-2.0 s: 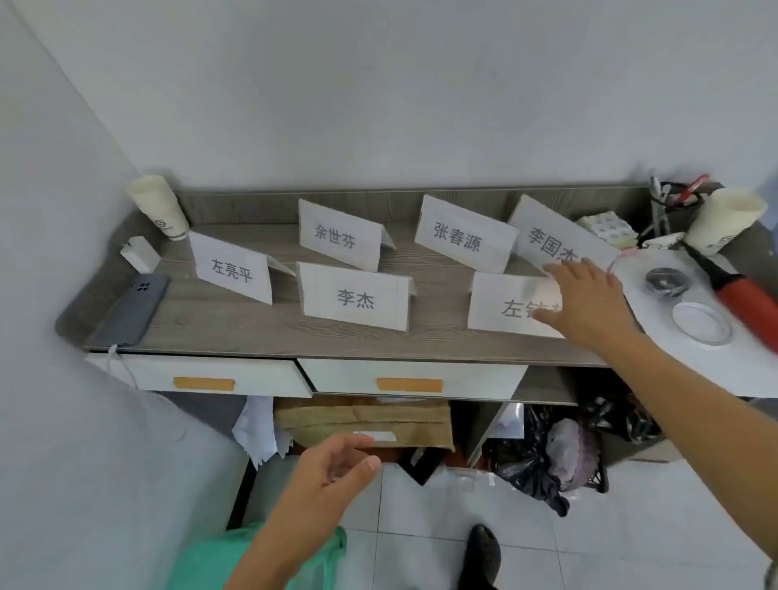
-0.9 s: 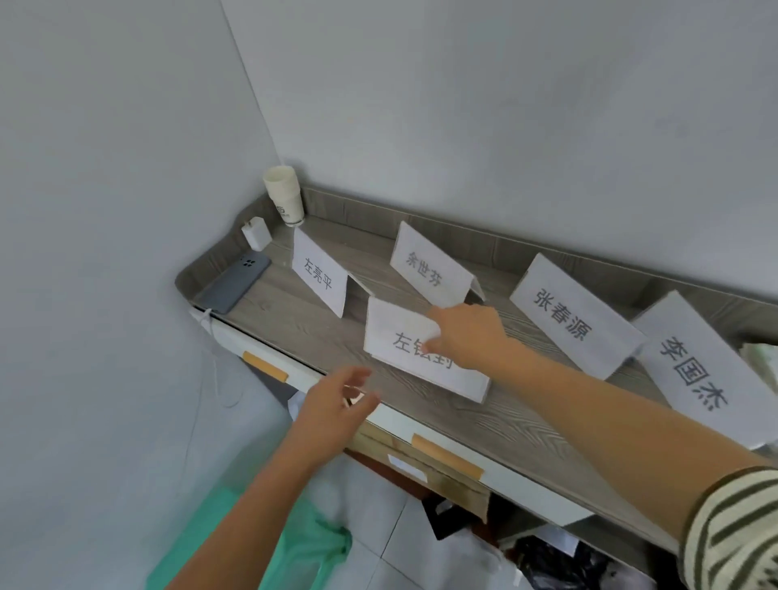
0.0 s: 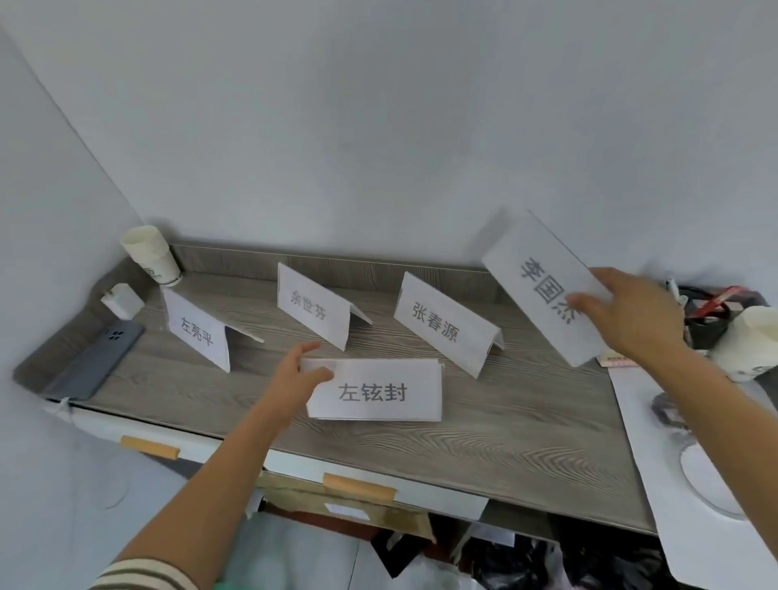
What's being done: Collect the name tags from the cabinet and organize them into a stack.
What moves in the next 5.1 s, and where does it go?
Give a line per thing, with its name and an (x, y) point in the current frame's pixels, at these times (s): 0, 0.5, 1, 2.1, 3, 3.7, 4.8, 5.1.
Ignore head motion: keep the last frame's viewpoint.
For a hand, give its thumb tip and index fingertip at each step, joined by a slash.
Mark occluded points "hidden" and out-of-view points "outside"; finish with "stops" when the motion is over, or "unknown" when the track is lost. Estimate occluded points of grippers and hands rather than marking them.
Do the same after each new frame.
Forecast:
white name tag 李国杰: (550, 290) (368, 385) (354, 373) (333, 385) hidden hidden hidden hidden
white name tag 左亮平: (198, 330) (198, 330) (198, 330) (344, 348) (357, 362) hidden hidden hidden
white name tag 张春源: (445, 325) (445, 325) (445, 325) (445, 325) (439, 285) (357, 359) (354, 371) hidden
white name tag 余世芬: (315, 307) (315, 307) (315, 307) (315, 307) (315, 307) (315, 307) (341, 319) (344, 350)
left hand: (331, 374)/(325, 346) (294, 328)/(312, 338) (319, 326)/(328, 328) (361, 353)/(380, 315) (302, 333)/(312, 331) (292, 324)/(312, 328) (264, 316)/(301, 326) (271, 313)/(308, 331)
right hand: (568, 292)/(576, 276) (386, 374)/(377, 353) (407, 332)/(402, 338) (447, 313)/(432, 324) (471, 282)/(469, 271) (354, 317)/(362, 318) (397, 304)/(387, 302) (391, 331)/(390, 305)

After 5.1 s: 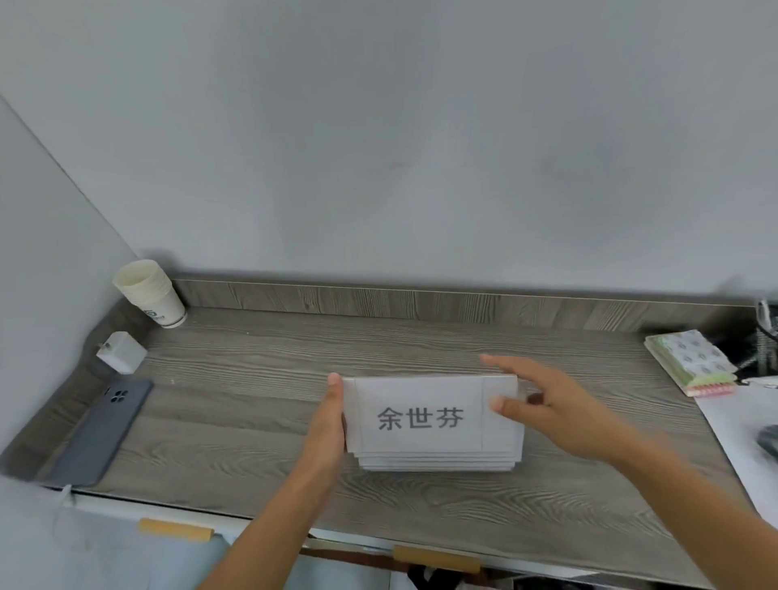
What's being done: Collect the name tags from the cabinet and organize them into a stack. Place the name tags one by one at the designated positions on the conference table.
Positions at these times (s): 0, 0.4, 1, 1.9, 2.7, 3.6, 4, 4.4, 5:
white name tag 余世芬: (430, 417) (434, 412) (619, 581) hidden hidden hidden hidden hidden hidden
left hand: (333, 376)/(375, 391) (343, 363)/(367, 366) (511, 425)/(548, 461) unknown
right hand: (493, 396)/(479, 358) (492, 371)/(485, 358) outside/(764, 568) unknown

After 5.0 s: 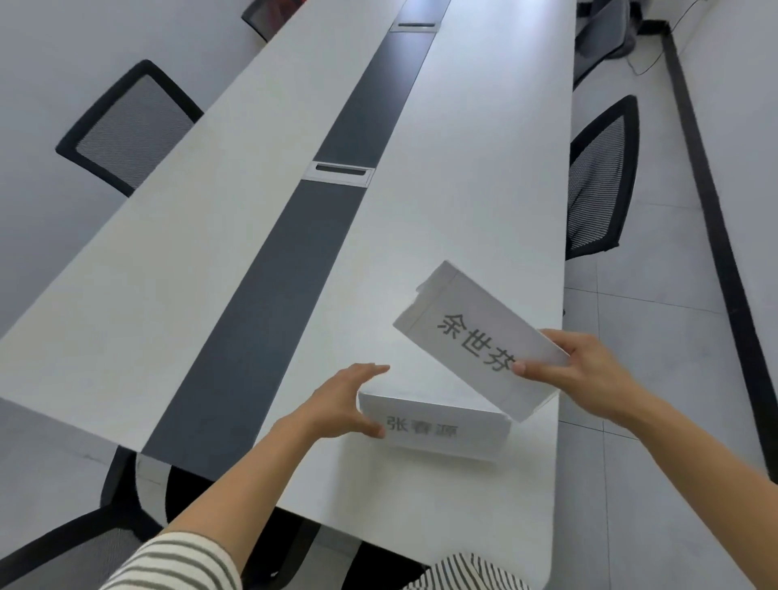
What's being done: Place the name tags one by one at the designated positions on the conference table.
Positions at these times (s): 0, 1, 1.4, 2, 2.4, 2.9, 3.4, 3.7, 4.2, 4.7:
white name tag 张春源: (434, 427) (496, 443) (493, 445) (493, 445) (493, 445) (493, 445) (493, 445) (461, 436) (392, 365) (290, 467)
white name tag 余世芬: (480, 342) (347, 248) (291, 249) (296, 258) (297, 250) (295, 239) stops
left hand: (384, 433)/(388, 364) (380, 410)/(390, 382) (316, 378)/(327, 356) (255, 350)/(252, 330) (255, 351)/(252, 331) (255, 350)/(251, 329) (315, 347)/(322, 327) (376, 424)/(381, 372) (314, 388)/(332, 381) (219, 541)/(241, 518)
right hand: (514, 366)/(508, 350) (343, 255)/(353, 257) (287, 249)/(294, 244) (288, 257)/(297, 225) (291, 247)/(280, 216) (288, 239)/(281, 203) (370, 304)/(386, 303) (441, 433)/(446, 388) (477, 395)/(483, 345) (478, 431)/(479, 414)

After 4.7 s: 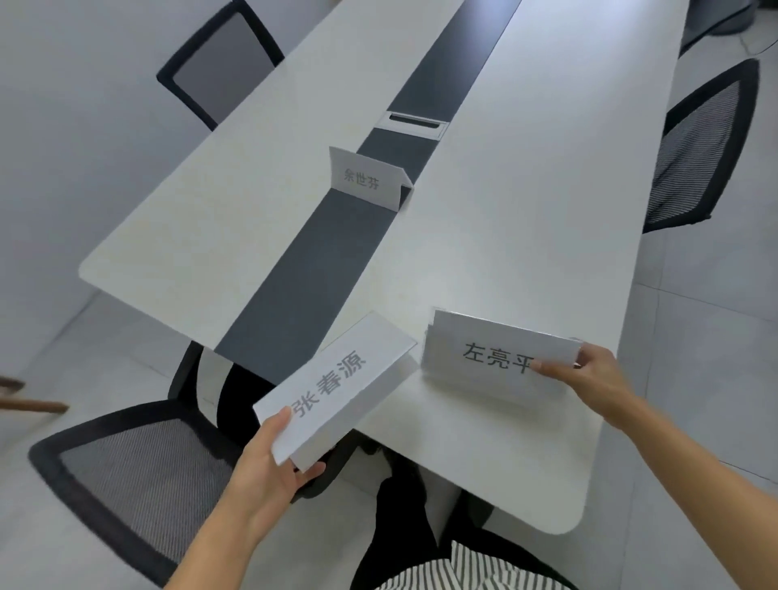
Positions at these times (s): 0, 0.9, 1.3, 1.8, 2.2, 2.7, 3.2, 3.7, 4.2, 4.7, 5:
white name tag 左亮平: (501, 355) outside outside outside outside outside (67, 65) (157, 39) (263, 62) (287, 92) (287, 89)
white name tag 张春源: (338, 388) outside outside outside outside outside (83, 117) (204, 57) (264, 42) (312, 52) (336, 61)
left hand: (294, 411)/(311, 400) outside outside outside outside outside outside outside outside outside outside
right hand: (534, 368)/(536, 353) outside/(21, 577) outside outside outside outside (56, 57)/(68, 60) (130, 32)/(142, 30) (243, 52)/(244, 60) (266, 76)/(275, 79) (279, 62)/(294, 66)

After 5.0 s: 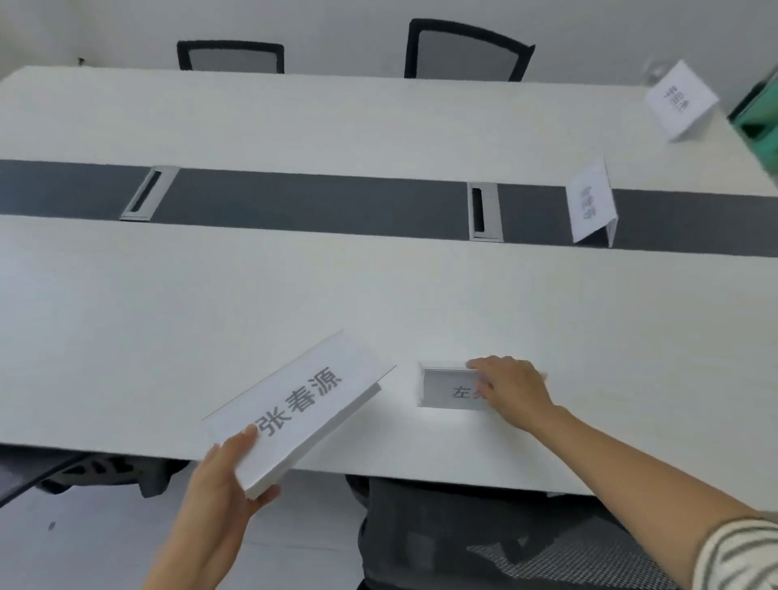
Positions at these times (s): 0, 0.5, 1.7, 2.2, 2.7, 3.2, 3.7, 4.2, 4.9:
white name tag 左亮平: (480, 387) (477, 263) (469, 249) stops
white name tag 张春源: (299, 406) (325, 375) (306, 354) outside outside outside outside (47, 240) (63, 216)
left hand: (260, 428)/(271, 414) (294, 395)/(297, 395) (271, 381)/(276, 372) outside outside outside outside outside outside
right hand: (481, 379)/(468, 358) (484, 248)/(468, 239) (401, 244)/(401, 223) (47, 483)/(45, 506) outside outside outside (46, 234)/(60, 223) (48, 237)/(70, 205)

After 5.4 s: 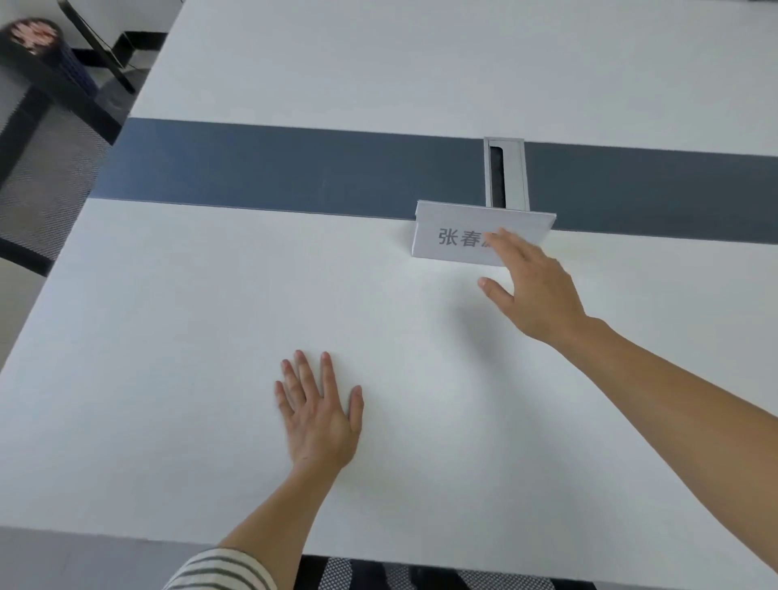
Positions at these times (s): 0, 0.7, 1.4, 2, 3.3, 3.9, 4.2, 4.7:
left hand: (354, 388)/(320, 355) outside outside unknown
right hand: (483, 278)/(490, 238) outside unknown

